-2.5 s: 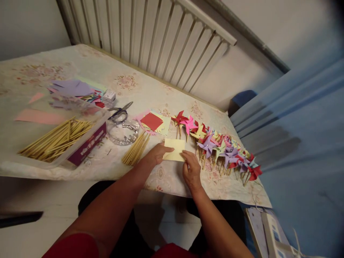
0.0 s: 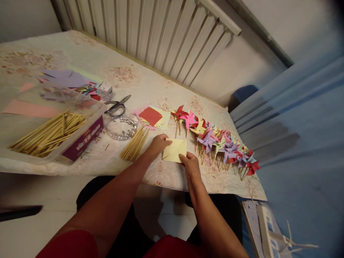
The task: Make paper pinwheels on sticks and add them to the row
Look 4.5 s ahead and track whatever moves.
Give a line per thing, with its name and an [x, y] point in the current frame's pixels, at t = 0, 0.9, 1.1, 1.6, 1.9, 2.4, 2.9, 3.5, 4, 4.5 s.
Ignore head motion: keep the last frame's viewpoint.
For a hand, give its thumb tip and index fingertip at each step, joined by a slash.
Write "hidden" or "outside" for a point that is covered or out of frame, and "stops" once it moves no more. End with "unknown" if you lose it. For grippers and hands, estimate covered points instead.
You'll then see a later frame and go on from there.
pale yellow paper square: [175, 150] [173, 156] [174, 157] [174, 157] [173, 157] [174, 157] [174, 157] [174, 157] [174, 157] [171, 157]
left hand: [172, 142]/[169, 143] [172, 150]/[174, 151] [172, 155]/[173, 154] [171, 156]/[172, 153] [171, 156]/[172, 152] [171, 156]/[172, 152] [172, 158]/[172, 153] [172, 158]/[172, 153] [172, 158]/[172, 153] [169, 148]/[171, 148]
right hand: [179, 155]/[178, 154] [184, 159]/[179, 153] [181, 157]/[176, 151] [182, 155]/[178, 148] [182, 156]/[177, 147] [181, 154]/[177, 148] [186, 164]/[177, 159] [186, 175]/[178, 167] [184, 171]/[177, 164] [189, 175]/[181, 168]

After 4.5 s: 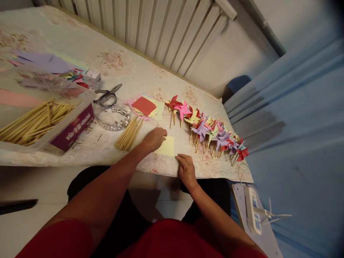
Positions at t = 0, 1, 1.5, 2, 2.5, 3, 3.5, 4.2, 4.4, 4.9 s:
left hand: [164, 138]/[165, 138] [157, 139]/[158, 140] [158, 138]/[159, 139] [158, 138]/[159, 138] [153, 129]/[155, 131] [154, 131]/[155, 132] [158, 135]/[154, 131] stops
right hand: [182, 162]/[175, 156] [155, 160]/[154, 150] [155, 162]/[152, 155] [154, 161]/[154, 151] stops

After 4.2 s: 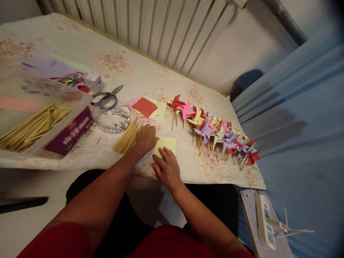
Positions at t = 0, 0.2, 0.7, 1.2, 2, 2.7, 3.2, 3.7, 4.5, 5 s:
left hand: [158, 138]/[155, 134] [156, 136]/[155, 134] [157, 136]/[155, 133] [159, 136]/[155, 132] [156, 132]/[155, 132] [157, 139]/[157, 140] [155, 146]/[156, 146] [155, 147]/[155, 147] [150, 146]/[150, 145] [149, 147]/[147, 148]

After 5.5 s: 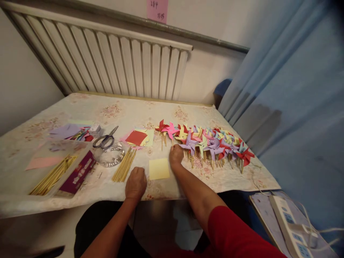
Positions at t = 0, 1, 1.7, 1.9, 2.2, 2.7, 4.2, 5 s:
bright pink pinwheel: [171, 130] [170, 130] [164, 143] [176, 149] [203, 154] [246, 153] [233, 148] [230, 149]
right hand: [173, 147]/[173, 148] [173, 144]/[175, 145] [171, 161]/[170, 160] [183, 168]/[181, 167] [209, 172]/[207, 172] [241, 171]/[239, 171] [234, 168]/[232, 168] [214, 165]/[214, 166]

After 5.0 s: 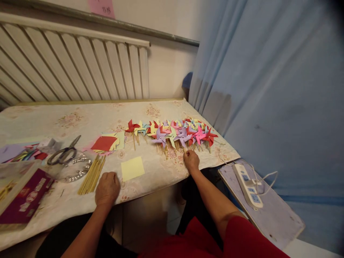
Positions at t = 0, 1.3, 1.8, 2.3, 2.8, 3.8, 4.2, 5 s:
lavender pinwheel: [183, 136] [182, 136] [182, 137] [173, 141] [140, 136] [139, 129] stops
right hand: [186, 153]/[186, 154] [186, 153]/[185, 155] [186, 153]/[185, 155] [175, 157]/[174, 159] [147, 155]/[145, 156] [144, 148]/[144, 146] [154, 159]/[151, 157] [198, 151]/[198, 150]

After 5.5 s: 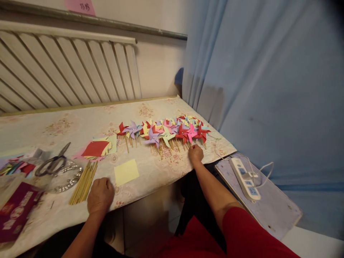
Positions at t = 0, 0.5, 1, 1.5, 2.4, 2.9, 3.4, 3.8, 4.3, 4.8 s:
bright pink pinwheel: [191, 133] [190, 133] [180, 136] stops
right hand: [193, 147]/[191, 149] [191, 148]/[189, 149] [183, 151]/[181, 153] [182, 150]/[180, 152] [182, 151]/[181, 152] [178, 156]/[176, 158] [175, 159]/[174, 160] [174, 159]/[172, 162] stops

